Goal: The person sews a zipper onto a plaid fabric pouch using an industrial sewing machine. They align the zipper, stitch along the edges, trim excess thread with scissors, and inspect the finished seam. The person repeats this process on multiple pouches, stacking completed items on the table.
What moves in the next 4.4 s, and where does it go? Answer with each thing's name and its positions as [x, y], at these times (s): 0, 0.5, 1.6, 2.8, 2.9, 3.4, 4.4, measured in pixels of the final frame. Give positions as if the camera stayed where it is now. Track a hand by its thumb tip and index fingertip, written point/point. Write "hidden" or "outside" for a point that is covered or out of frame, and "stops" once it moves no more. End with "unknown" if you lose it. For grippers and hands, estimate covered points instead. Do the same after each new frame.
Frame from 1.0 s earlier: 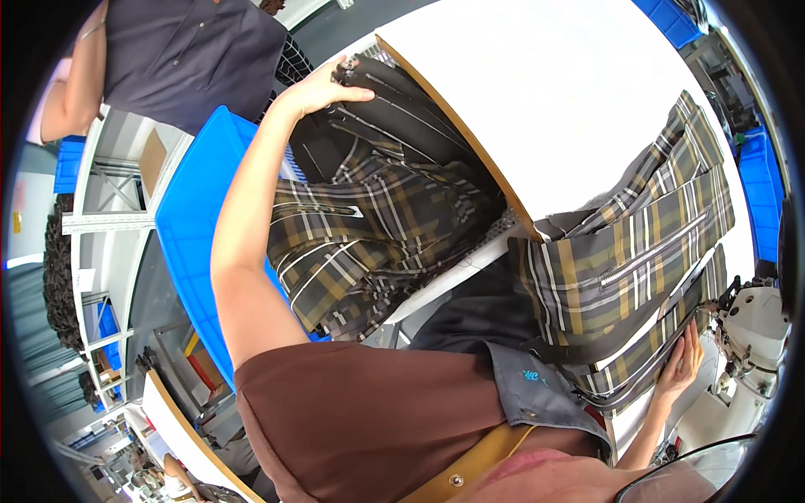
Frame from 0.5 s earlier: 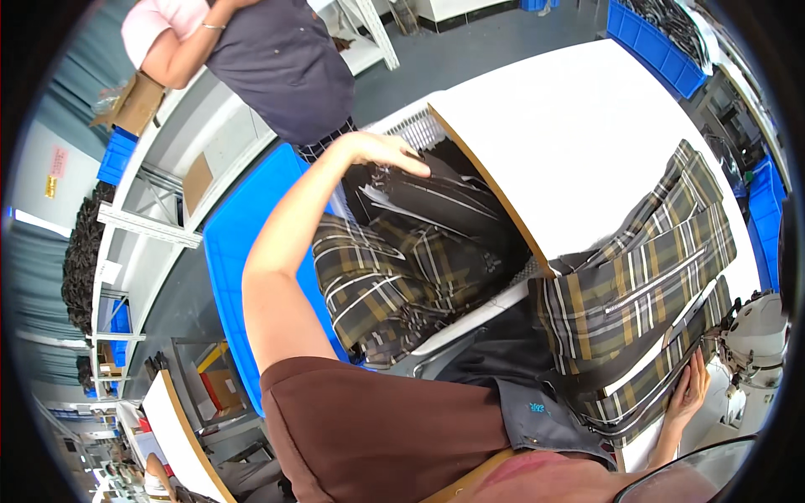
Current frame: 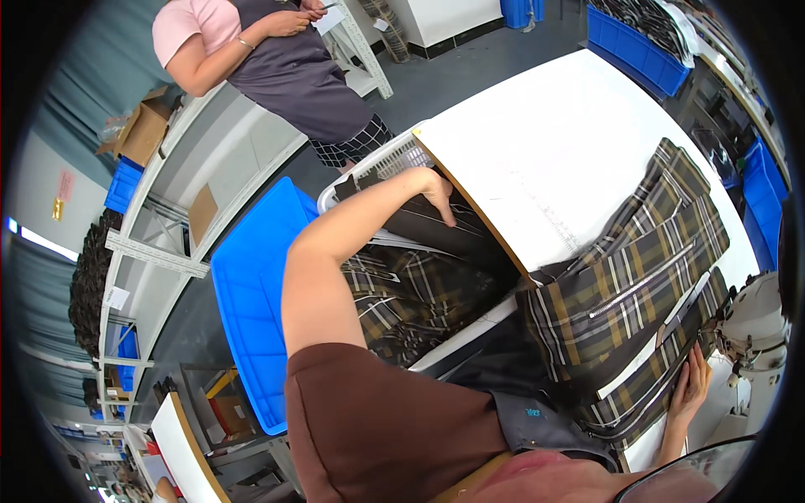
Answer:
bundle of dark brown fabric strips: [434, 226] [432, 233] [433, 235] [521, 169] stops
stack of plaid zippered panels: [629, 279] [629, 279] [629, 279] [635, 281] [635, 282] [621, 281] [466, 346]
left hand: [449, 228]/[441, 204] [434, 226]/[459, 209] [397, 220]/[409, 207] [587, 264]/[578, 208] [591, 286]/[586, 225] [509, 222]/[511, 182] [561, 315]/[584, 304]

